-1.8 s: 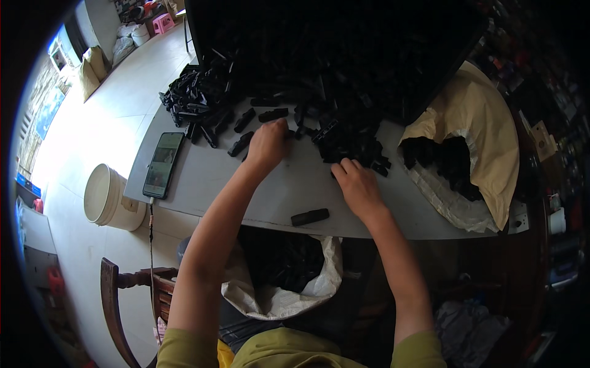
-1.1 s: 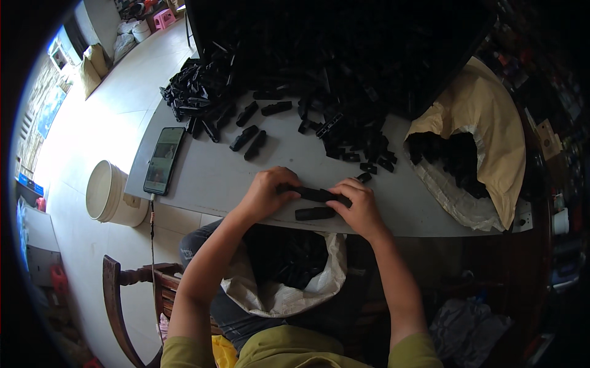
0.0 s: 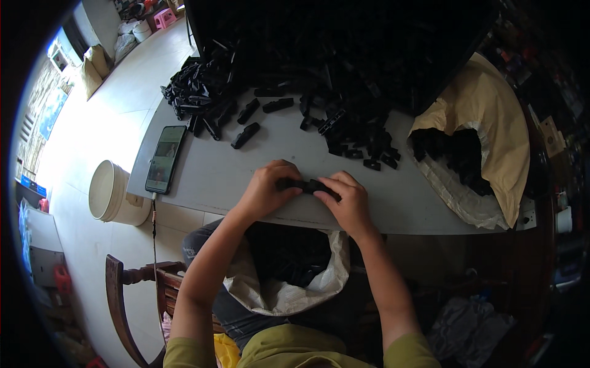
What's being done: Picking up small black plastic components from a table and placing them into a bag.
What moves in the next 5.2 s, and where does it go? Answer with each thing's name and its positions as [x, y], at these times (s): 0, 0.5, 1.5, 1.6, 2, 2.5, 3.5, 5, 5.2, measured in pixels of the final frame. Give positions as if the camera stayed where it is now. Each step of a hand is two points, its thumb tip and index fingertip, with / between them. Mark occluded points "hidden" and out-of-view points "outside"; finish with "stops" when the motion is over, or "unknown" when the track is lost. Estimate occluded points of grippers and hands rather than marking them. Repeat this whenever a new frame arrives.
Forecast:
long black plastic piece: [293, 185] [308, 204] [308, 204] [308, 204] [308, 204] [308, 204] hidden hidden hidden
long black plastic piece: [245, 135] [245, 135] [306, 185] [302, 185] [298, 184] [304, 187] [296, 224] hidden hidden
long black plastic piece: [277, 105] [277, 105] [277, 105] [277, 105] [277, 105] [277, 105] [294, 114] [293, 205] [288, 209]
small black plastic clip: hidden hidden [323, 172] [318, 177] [324, 186] [334, 188] hidden hidden hidden
small black plastic clip: hidden hidden hidden hidden [330, 166] [330, 166] [321, 173] [315, 201] [321, 207]
left hand: [291, 189]/[296, 177] [280, 181]/[282, 171] [300, 192]/[305, 179] [299, 192]/[303, 179] [302, 190]/[305, 177] [297, 192]/[302, 179] [293, 122]/[301, 101] [290, 219]/[292, 211] [286, 221]/[287, 209]
right hand: [318, 192]/[320, 176] [333, 176]/[334, 166] [321, 169]/[321, 164] [318, 174]/[318, 168] [314, 188]/[315, 174] [331, 195]/[325, 178] [320, 181]/[320, 168] [308, 210]/[308, 194] [313, 214]/[310, 199]

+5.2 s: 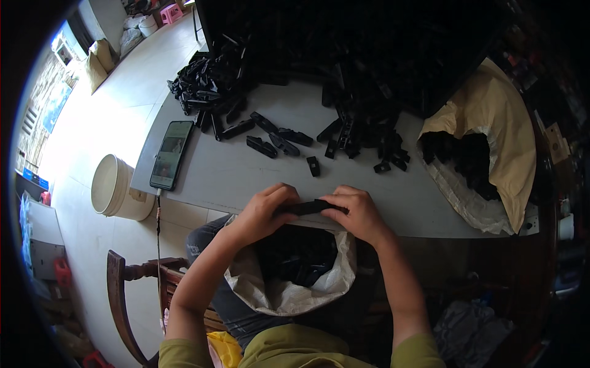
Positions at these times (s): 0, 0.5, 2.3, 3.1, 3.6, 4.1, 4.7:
long black plastic piece: [284, 144] [284, 144] [297, 163] [306, 187] [314, 213] stops
long black plastic piece: [295, 136] [295, 136] [295, 136] [295, 136] [307, 156] [304, 181] [320, 200]
small black plastic clip: [382, 167] [382, 167] [375, 176] [330, 191] hidden hidden hidden
left hand: [295, 220]/[298, 208] [263, 165]/[262, 151] [284, 160]/[290, 144] [304, 192]/[309, 180] [297, 152]/[297, 144] [299, 185]/[303, 172] [275, 146]/[283, 130]
right hand: [323, 214]/[320, 198] [310, 174]/[313, 159] [372, 182]/[372, 170] [321, 198]/[323, 184] [330, 157]/[335, 149] [331, 186]/[333, 172] [341, 158]/[350, 149]

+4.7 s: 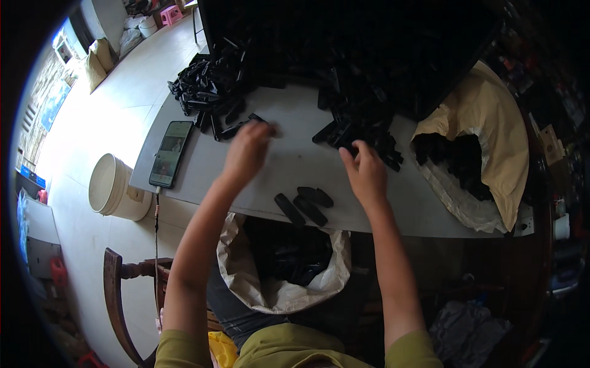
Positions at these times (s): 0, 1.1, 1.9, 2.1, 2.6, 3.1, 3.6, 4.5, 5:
long black plastic piece: [231, 132] [231, 132] [292, 154] [307, 163] [310, 167] [309, 197] hidden hidden hidden
long black plastic piece: [261, 121] [301, 175] [311, 189] [311, 189] [311, 189] [310, 212] hidden hidden hidden
long black plastic piece: hidden hidden [307, 160] [307, 160] [307, 160] [307, 160] [340, 179] [324, 216] [324, 216]
long black plastic piece: hidden hidden hidden hidden hidden [324, 138] [324, 138] [323, 142] [313, 174]
small black plastic clip: hidden hidden [349, 169] [355, 172] [334, 169] hidden hidden hidden hidden
small black plastic clip: hidden hidden hidden hidden hidden hidden hidden [346, 155] [353, 171]
left hand: [272, 149]/[280, 133] [298, 183]/[302, 171] [285, 168]/[287, 160] [299, 173]/[303, 165] [296, 174]/[301, 163] [296, 202]/[304, 192] [328, 185]/[336, 168] [323, 152]/[326, 138] [304, 176]/[311, 165]
right hand: [336, 160]/[344, 151] [325, 186]/[323, 171] [343, 172]/[345, 158] [347, 176]/[349, 163] [332, 172]/[330, 161] [386, 165]/[391, 156] [389, 175]/[389, 162] [345, 160]/[350, 147] [348, 176]/[347, 168]

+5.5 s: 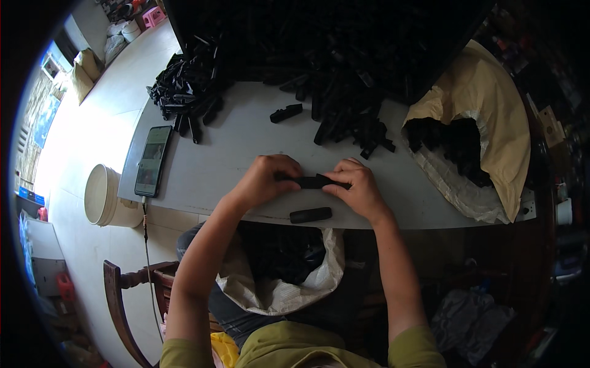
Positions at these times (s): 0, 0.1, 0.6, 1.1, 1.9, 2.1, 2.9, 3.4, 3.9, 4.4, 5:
long black plastic piece: [299, 181] [298, 181] [310, 201] [310, 201] [310, 201] [310, 201] [310, 201] [310, 201] [310, 201] [310, 201] hidden
long black plastic piece: [286, 113] [286, 113] [286, 112] [292, 162] [305, 178] [314, 189] [314, 189] [314, 189] [314, 189] [314, 189] hidden
long black plastic piece: hidden hidden [323, 130] [323, 130] [323, 130] [323, 130] [308, 168] [331, 181] [331, 181] [331, 181] hidden
small black plastic clip: hidden hidden hidden hidden hidden hidden hidden hidden hidden [340, 139] [329, 146]
left hand: [292, 188]/[295, 177] [294, 188]/[297, 177] [281, 122]/[282, 111] [286, 169]/[294, 158] [295, 180]/[299, 168] [312, 151]/[315, 130] [302, 172]/[308, 159] [316, 167]/[327, 156] [310, 157]/[312, 143] [307, 166]/[312, 155] [341, 112]/[345, 98]
right hand: [326, 189]/[325, 178] [323, 191]/[323, 179] [367, 157]/[363, 147] [337, 170]/[335, 150] [316, 183]/[315, 169] [359, 163]/[354, 150] [332, 177]/[335, 165] [363, 157]/[368, 145] [349, 156]/[350, 142] [330, 172]/[332, 158] [331, 150]/[331, 139]

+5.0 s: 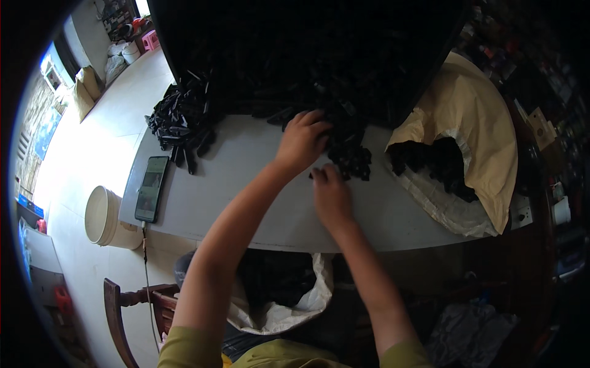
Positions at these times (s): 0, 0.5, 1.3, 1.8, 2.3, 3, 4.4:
long black plastic piece: hidden [308, 155] [271, 187] [286, 181] [287, 210] [283, 219] hidden
long black plastic piece: hidden hidden [231, 183] [231, 183] [231, 183] [231, 183] [264, 222]
small black plastic clip: [314, 174] [310, 178] [330, 181] [334, 181] [309, 207] [305, 217] hidden
left hand: [325, 140]/[328, 126] [305, 159]/[311, 141] [169, 191]/[165, 183] [275, 191]/[275, 174] [268, 216]/[262, 216] [275, 226]/[275, 213] [263, 230]/[262, 217]
right hand: [317, 178]/[316, 167] [310, 186]/[310, 174] [331, 182]/[324, 171] [331, 185]/[328, 172] [303, 210]/[306, 199] [299, 224]/[295, 208] [292, 229]/[290, 214]

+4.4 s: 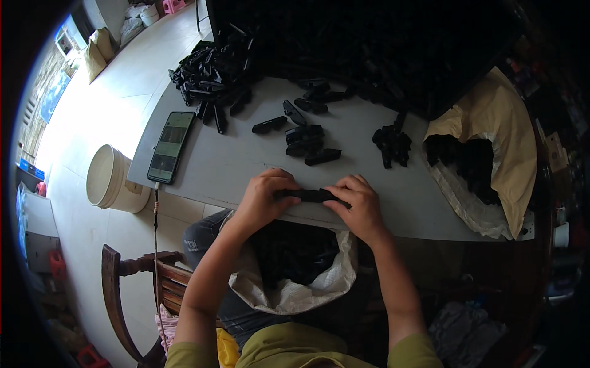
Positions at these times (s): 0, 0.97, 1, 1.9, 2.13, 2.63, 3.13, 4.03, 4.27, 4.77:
long black plastic piece: [323, 156] [328, 175] [328, 176] [317, 198] [321, 201] hidden hidden hidden hidden hidden
long black plastic piece: [304, 147] [304, 147] [304, 147] [304, 147] [304, 147] [333, 157] [325, 191] [333, 211] stops
long black plastic piece: hidden hidden hidden [304, 131] [304, 131] [304, 131] [304, 131] [303, 127] [311, 152] [322, 175]
small black plastic clip: hidden [374, 178] [372, 181] [333, 198] [333, 206] hidden hidden hidden hidden hidden
small black plastic clip: hidden hidden hidden hidden hidden hidden hidden [391, 151] [400, 159] [352, 167]
left hand: [296, 202]/[297, 188] [310, 185]/[315, 173] [310, 189]/[316, 177] [300, 206]/[303, 190] [307, 210]/[310, 195] [328, 168]/[321, 149] [313, 195]/[318, 182] [300, 145]/[301, 132] [307, 161]/[307, 152] [317, 181]/[320, 166]
right hand: [327, 205]/[327, 188] [369, 175]/[374, 164] [368, 179]/[373, 168] [328, 203]/[329, 188] [323, 213]/[325, 196] [397, 162]/[403, 157] [342, 195]/[345, 180] [384, 152]/[393, 147] [390, 163]/[395, 154] [346, 173]/[345, 151]

